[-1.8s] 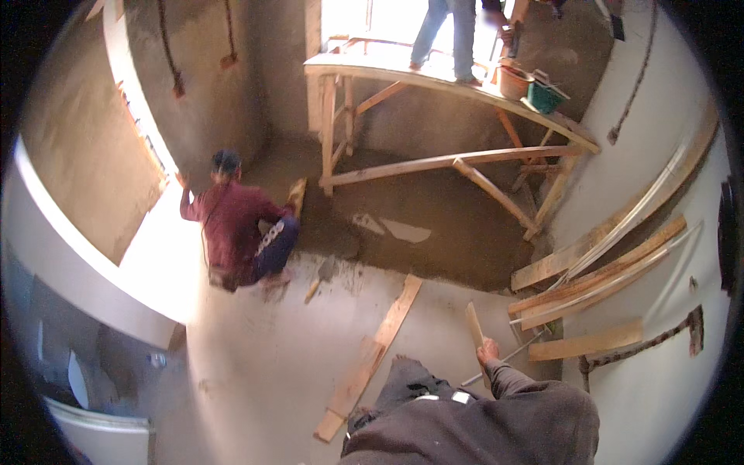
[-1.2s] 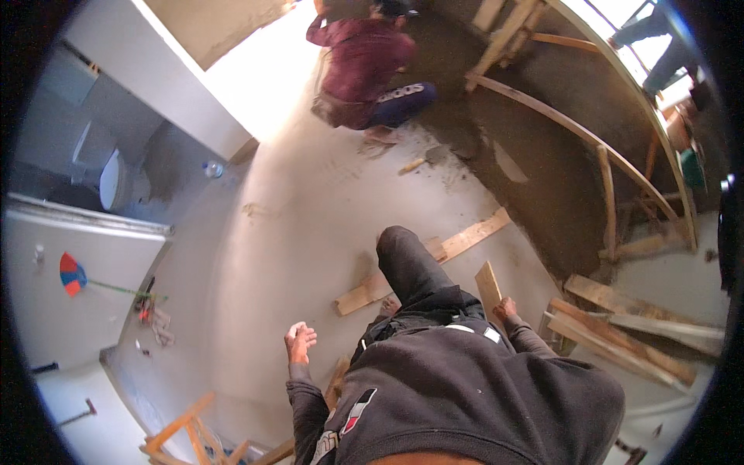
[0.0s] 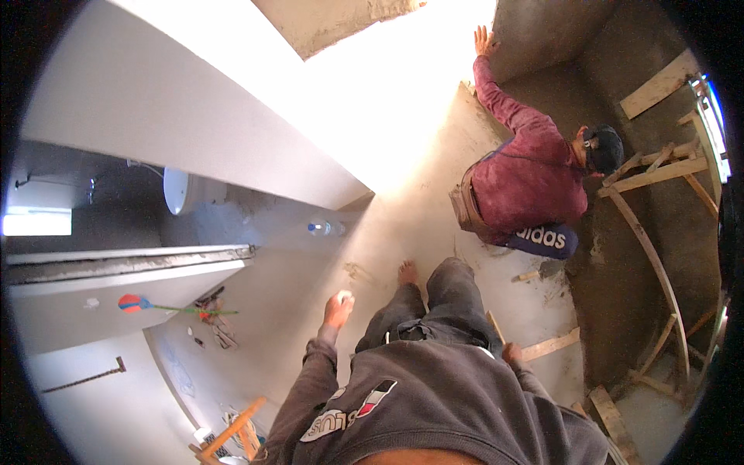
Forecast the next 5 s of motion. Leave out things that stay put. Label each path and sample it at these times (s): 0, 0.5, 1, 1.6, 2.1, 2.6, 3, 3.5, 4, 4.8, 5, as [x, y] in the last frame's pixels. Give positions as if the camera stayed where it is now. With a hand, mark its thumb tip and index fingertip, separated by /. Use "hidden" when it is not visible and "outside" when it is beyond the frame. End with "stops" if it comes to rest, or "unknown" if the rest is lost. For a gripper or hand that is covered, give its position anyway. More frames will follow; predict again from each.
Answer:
thin wooden board: [496, 330] hidden hidden hidden [464, 107] [420, 36] [386, 42] [379, 43] [382, 42] [354, 54] [379, 40]
white plastic pipe: hidden hidden [355, 40] [355, 40] [355, 40] [355, 40] [355, 40] [350, 42] [357, 41] [342, 20] [339, 20]
left hand: [354, 299]/[353, 299] [378, 169]/[376, 166] [368, 149]/[366, 152] [328, 90]/[328, 93] [321, 71]/[324, 75] [315, 53]/[315, 57] [330, 58]/[328, 59] [339, 60]/[335, 57] [337, 59]/[337, 57] [323, 32]/[322, 36] [322, 24]/[321, 30]
right hand: [502, 350]/[504, 350] [500, 265]/[501, 267] [509, 188]/[511, 192] [431, 59]/[434, 62] [460, 110]/[463, 113] [432, 34]/[429, 36] [389, 41]/[384, 44] [382, 41]/[378, 44] [386, 38]/[386, 41] [362, 50]/[361, 51] [385, 36]/[385, 35]

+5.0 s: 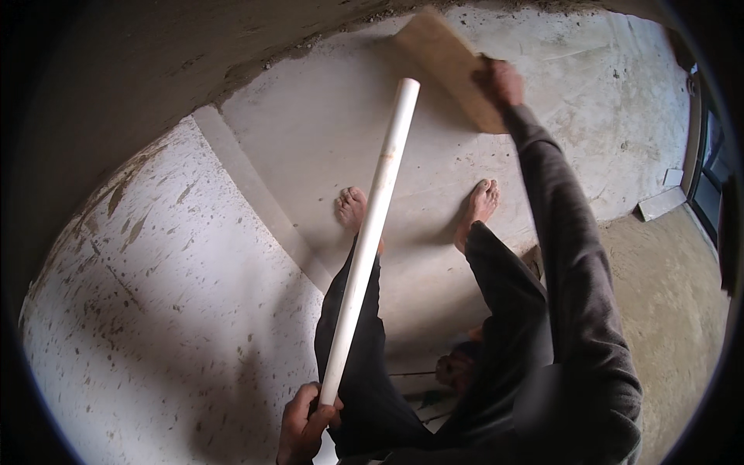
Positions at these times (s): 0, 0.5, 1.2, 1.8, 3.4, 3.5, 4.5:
thin wooden board: [453, 70] [479, 81] [467, 163] [515, 156] [570, 120] [576, 121] [618, 79]
white plastic pipe: [369, 236] [384, 251] [386, 266] [371, 286] [449, 89] stops
left hand: [335, 406]/[335, 404] [354, 409]/[363, 405] [364, 408]/[369, 395] [358, 396]/[364, 383] [613, 202]/[602, 178] [614, 201]/[602, 178] [614, 177]/[602, 155]
right hand: [474, 71]/[475, 56] [502, 83]/[498, 64] [472, 156]/[463, 151] [519, 149]/[514, 144] [575, 119]/[571, 111] [580, 116]/[576, 107] [620, 80]/[618, 69]

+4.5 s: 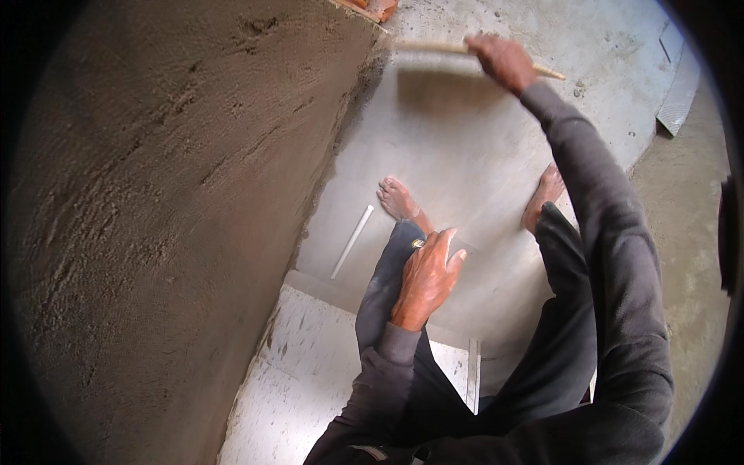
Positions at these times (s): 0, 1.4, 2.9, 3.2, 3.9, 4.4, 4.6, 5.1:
thin wooden board: [479, 53] [505, 47] outside [562, 48] [631, 108] [576, 19] outside [627, 179]
left hand: [462, 253]/[451, 232] [461, 236]/[452, 216] [549, 78]/[538, 59] [562, 79]/[556, 59] [557, 58]/[556, 44] [572, 72]/[562, 58] [568, 72]/[559, 59] [570, 112]/[558, 97]
right hand: [482, 49]/[469, 40] [514, 49]/[505, 40] [507, 3]/[518, 2] [548, 44]/[554, 44] [622, 108]/[631, 111] [573, 23]/[573, 24] outside [619, 182]/[623, 184]

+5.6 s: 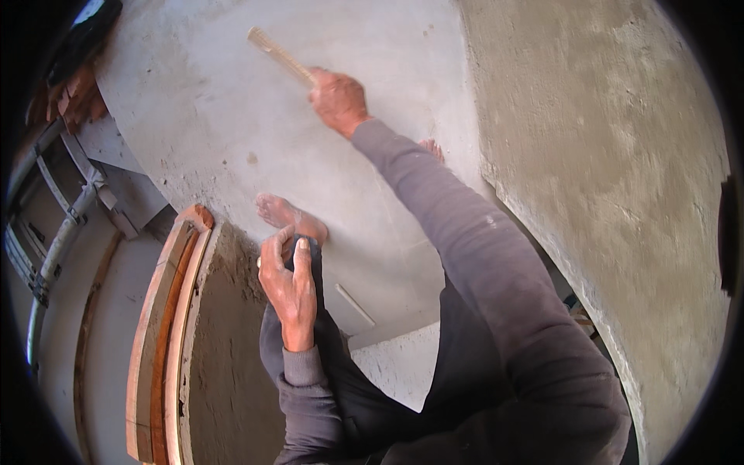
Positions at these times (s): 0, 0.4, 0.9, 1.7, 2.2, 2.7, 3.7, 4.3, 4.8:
thin wooden board: [302, 74] [485, 144] [426, 132] [261, 122] [433, 47] outside outside outside outside
left hand: [302, 245]/[292, 232] [313, 262]/[308, 251] [328, 265]/[318, 250] [292, 248]/[280, 233] [277, 264]/[272, 247] [327, 80]/[309, 46] [244, 35]/[232, 28] [229, 6]/[209, 22] [186, 7]/[208, 11]
right hand: [314, 89]/[311, 77] [482, 167]/[489, 155] [417, 145]/[422, 141] [277, 140]/[283, 128] [450, 50]/[452, 44] outside outside outside outside

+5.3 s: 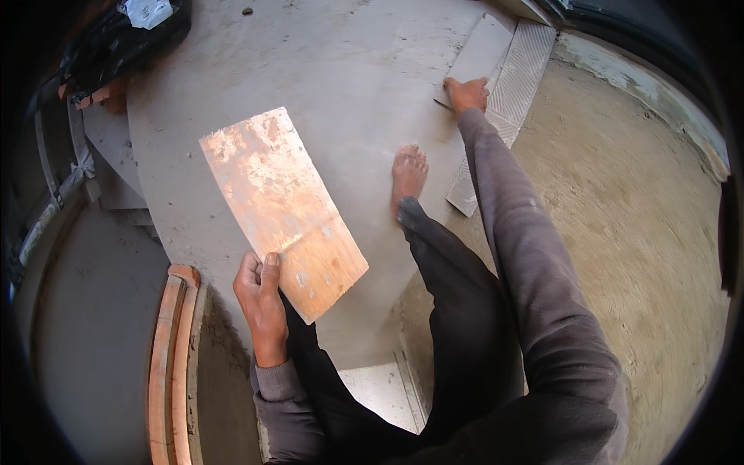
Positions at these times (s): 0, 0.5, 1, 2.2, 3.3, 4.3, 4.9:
thin wooden board: [285, 212] [282, 211] [283, 208] [314, 192] [288, 80] [284, 55] [193, 151]
short grey tile piece: [478, 59] [469, 67] [521, 71] [514, 68] stops
left hand: [270, 254]/[280, 257] [269, 253]/[277, 256] [270, 252]/[276, 266] [293, 250]/[300, 234] [287, 250]/[292, 236] [264, 249]/[273, 230] [209, 276]/[205, 261]
right hand: [446, 82]/[488, 82] [460, 79]/[467, 86] [525, 83]/[530, 86] [351, 198]/[333, 192] [314, 102]/[314, 85] [304, 85]/[301, 67] [216, 165]/[208, 151]

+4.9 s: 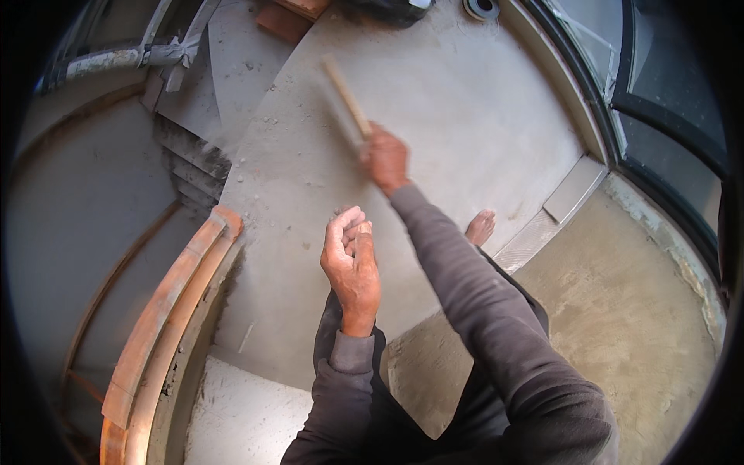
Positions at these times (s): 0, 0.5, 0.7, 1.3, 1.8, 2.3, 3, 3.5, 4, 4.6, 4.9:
thin wooden board: [356, 115] [356, 78] [378, 38] [382, 35] [366, 44] [318, 111] [315, 115] [380, 185] [295, 107] [332, 247] [258, 129]
left hand: [365, 229]/[359, 214] [363, 227]/[359, 213] [365, 226]/[361, 214] [373, 226]/[370, 212] [369, 226]/[367, 215] [359, 221]/[358, 210] [366, 250]/[357, 239] [433, 246]/[419, 240] [404, 263]/[393, 255] [391, 271]/[378, 267] [383, 275]/[372, 271]
right hand: [370, 141]/[368, 125] [378, 107]/[373, 87] [401, 61]/[398, 51] [404, 57]/[399, 48] [382, 75]/[382, 66] [344, 127]/[339, 118] [339, 90]/[334, 79] [380, 178]/[375, 182] [291, 89]/[281, 84] [333, 227]/[327, 223] [256, 126]/[247, 115]

